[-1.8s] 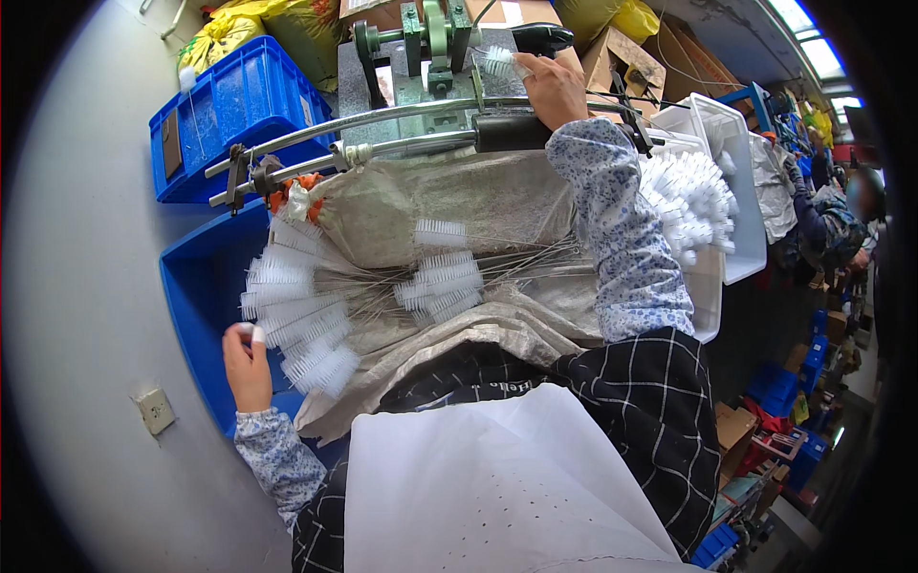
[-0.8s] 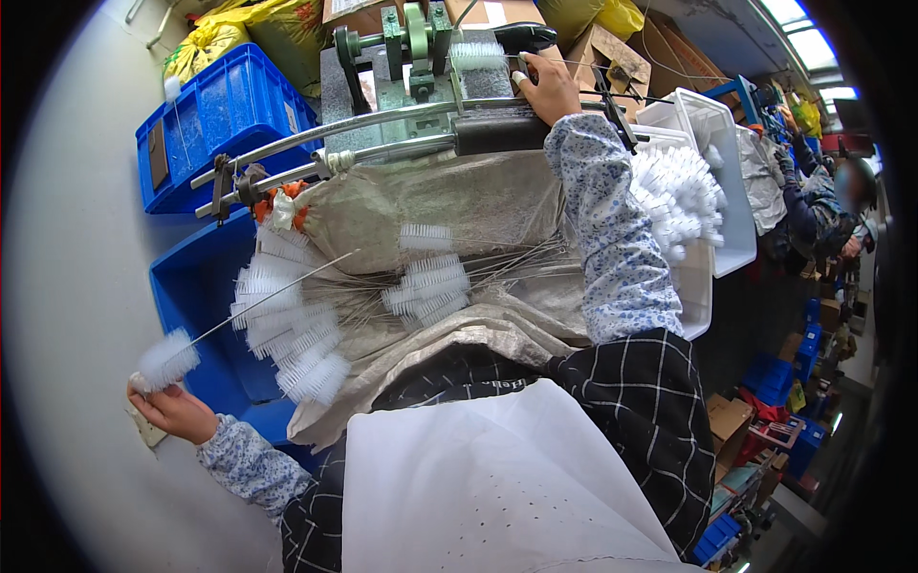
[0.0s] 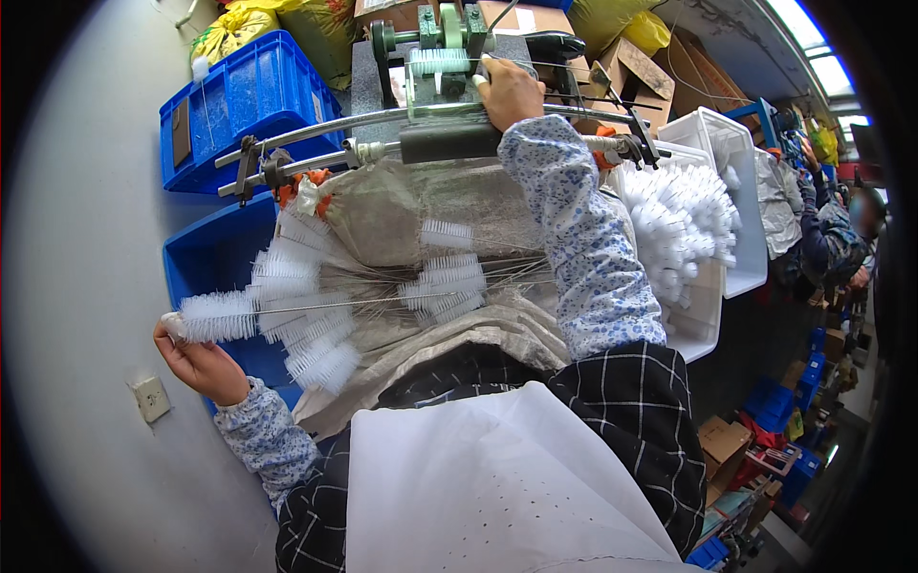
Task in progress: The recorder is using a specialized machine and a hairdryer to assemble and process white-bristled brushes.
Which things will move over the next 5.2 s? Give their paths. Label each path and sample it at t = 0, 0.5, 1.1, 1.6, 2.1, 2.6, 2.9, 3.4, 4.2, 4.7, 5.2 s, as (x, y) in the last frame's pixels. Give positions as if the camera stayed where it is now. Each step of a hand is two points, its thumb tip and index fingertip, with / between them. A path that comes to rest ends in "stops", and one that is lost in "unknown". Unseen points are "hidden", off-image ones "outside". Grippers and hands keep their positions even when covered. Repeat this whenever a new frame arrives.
white bottle brush with wire handle: (439, 62) (521, 58) (544, 76) (440, 235) (440, 235) (440, 235) (440, 235) (440, 235) (440, 235) (440, 235) hidden
white bottle brush with wire handle: (219, 317) (265, 268) (313, 256) (452, 116) (505, 62) (505, 60) (505, 60) (473, 59) (505, 60) (557, 47) (521, 101)
white bottle brush with wire handle: hidden hidden hidden hidden (286, 282) (288, 277) (278, 273) (177, 308) (200, 277) (311, 234) (433, 201)
sliding machine carriage with black grip: (449, 142) (527, 140) (527, 140) (527, 140) (527, 140) (527, 140) (527, 140) (486, 141) (522, 138) stops
left hand: (173, 333)/(168, 315) (204, 276)/(209, 263) (250, 250)/(260, 233) (278, 262)/(282, 250) (262, 293)/(258, 291) (256, 277)/(255, 273) (239, 271)/(241, 269) (141, 328)/(129, 314) (161, 298)/(149, 284) (252, 235)/(249, 212) (339, 256)/(342, 246)
right hand: (482, 81)/(488, 63) (577, 64)/(575, 52) (606, 92)/(598, 82) (489, 134)/(473, 122) (535, 76)/(524, 60) (537, 71)/(517, 55) (538, 75)/(531, 48) (513, 80)/(518, 60) (547, 81)/(545, 65) (615, 70)/(603, 60) (462, 204)/(447, 188)

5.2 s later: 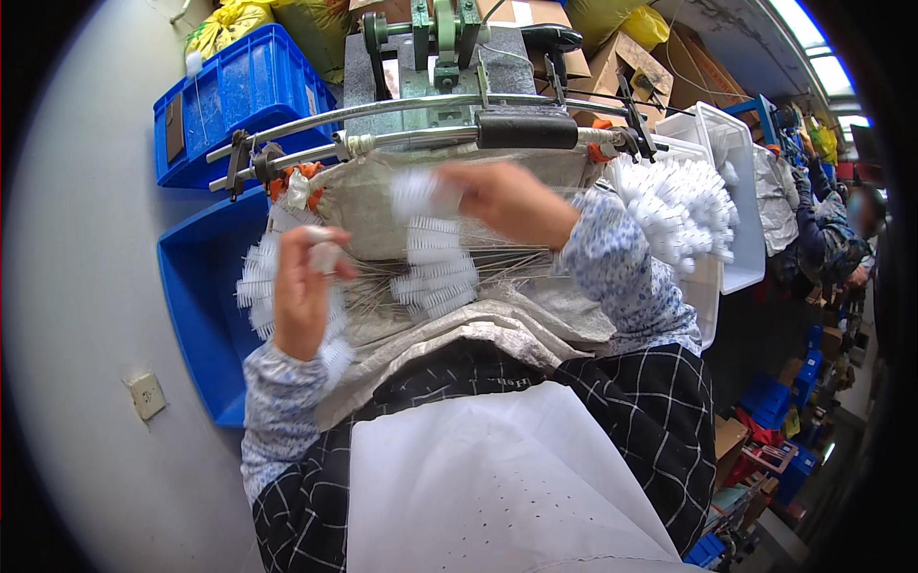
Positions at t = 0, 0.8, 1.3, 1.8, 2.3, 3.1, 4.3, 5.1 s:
white bottle brush with wire handle: (515, 91) (432, 227) (432, 227) (432, 227) (432, 227) (432, 227) hidden hidden
white bottle brush with wire handle: (425, 193) (496, 53) (493, 50) (421, 52) (466, 50) (519, 48) (459, 214) (459, 214)
white bottle brush with wire handle: hidden (235, 293) (163, 314) (173, 297) (187, 291) (262, 244) (496, 57) (500, 52)
white bottle brush with wire handle: hidden hidden hidden hidden hidden hidden (317, 308) (151, 356)
sliding machine carriage with black grip: (526, 130) (526, 130) (512, 127) (429, 133) (480, 127) (518, 128) stops
left hand: (327, 250)/(330, 240) (200, 300)/(199, 292) (125, 334)/(116, 316) (133, 318)/(126, 297) (142, 309)/(140, 289) (200, 252)/(203, 234) (292, 315)/(287, 309) (122, 375)/(112, 359)
right hand: (453, 195)/(439, 179) (526, 59)/(508, 43) (537, 73)/(542, 52) (465, 71)/(469, 57) (508, 71)/(513, 55) (577, 58)/(563, 53) (525, 70)/(514, 52) (527, 63)/(515, 46)

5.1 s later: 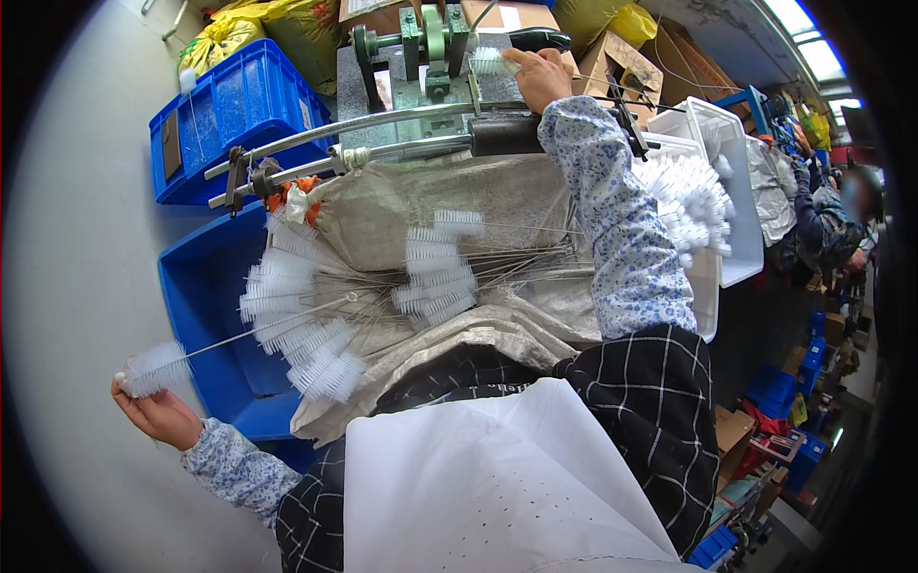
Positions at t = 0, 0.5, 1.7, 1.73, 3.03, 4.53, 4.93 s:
white bottle brush with wire handle: (491, 60) (490, 59) (489, 59) (494, 58) (459, 223) stops
white bottle brush with wire handle: (156, 368) (211, 316) (208, 297) (213, 291) (472, 92) (456, 61) (405, 64)
white bottle brush with wire handle: hidden hidden hidden hidden hidden (149, 337) (186, 310)
sliding machine carriage with black grip: (509, 135) (511, 133) (510, 134) (515, 133) (514, 138) (473, 138) (414, 147)
left hand: (128, 386)/(118, 371) (172, 324)/(169, 306) (169, 313)/(166, 297) (172, 305)/(169, 289) (259, 286)/(248, 273) (122, 370)/(112, 349) (144, 346)/(134, 322)
right hand: (517, 70)/(505, 53) (534, 86)/(541, 62) (530, 75)/(526, 62) (541, 69)/(538, 56) (497, 122)/(483, 110) (498, 81)/(504, 60) (450, 83)/(455, 63)

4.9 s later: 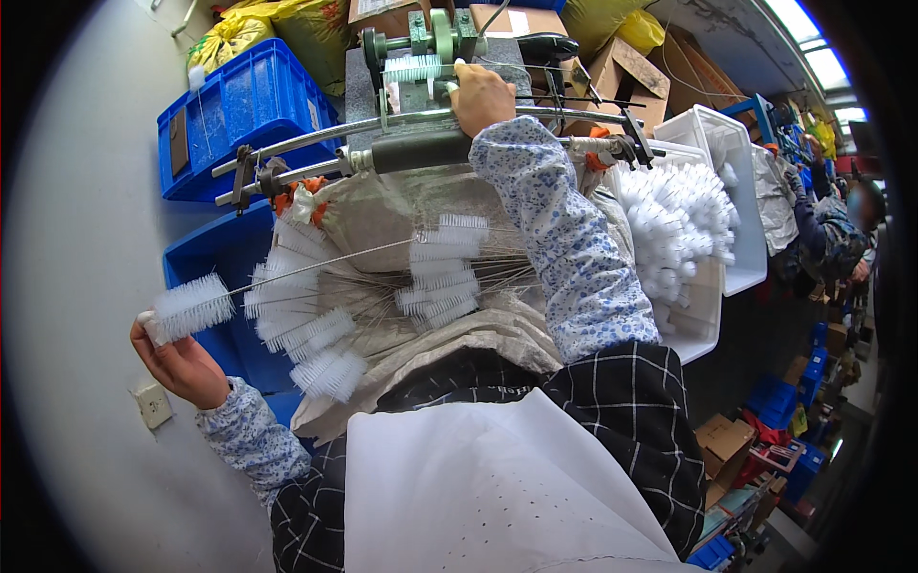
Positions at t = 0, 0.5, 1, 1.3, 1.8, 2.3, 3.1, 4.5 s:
white bottle brush with wire handle: (413, 67) (493, 63) (536, 54) (513, 108) (464, 228) stops
white bottle brush with wire handle: (192, 307) (211, 284) (319, 240) (434, 231) (492, 69) (490, 66) (489, 65) (505, 63)
white bottle brush with wire handle: hidden hidden hidden hidden (331, 334) (332, 331) (242, 334) (227, 300)
sliding machine carriage with black grip: (420, 152) (508, 143) stops
left hand: (150, 341)/(140, 318) (167, 309)/(167, 287) (251, 243)/(261, 222) (371, 248)/(376, 235) (304, 355)/(299, 346) (306, 351)/(302, 344) (210, 354)/(217, 344) (177, 319)/(177, 294)
right hand: (458, 88)/(462, 69) (539, 78)/(541, 64) (592, 84)/(581, 73) (479, 230)/(459, 215) (518, 80)/(511, 63) (520, 75)/(503, 60) (530, 84)/(529, 52) (566, 70)/(563, 55)

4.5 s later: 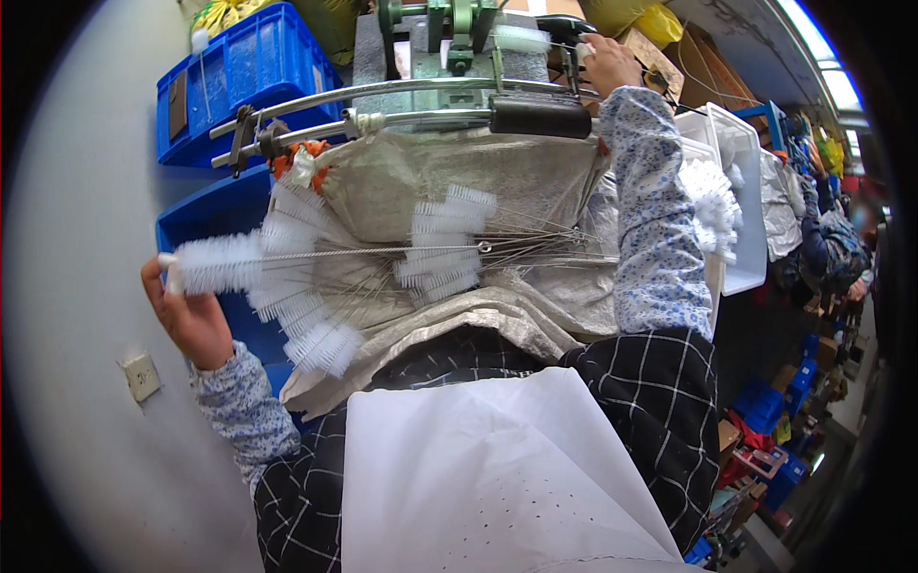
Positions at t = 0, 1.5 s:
white bottle brush with wire handle: (522, 40) (467, 208)
white bottle brush with wire handle: (218, 265) (513, 42)
left hand: (164, 285)/(166, 258) (259, 243)/(255, 241)
right hand: (587, 51)/(584, 36) (546, 54)/(527, 37)

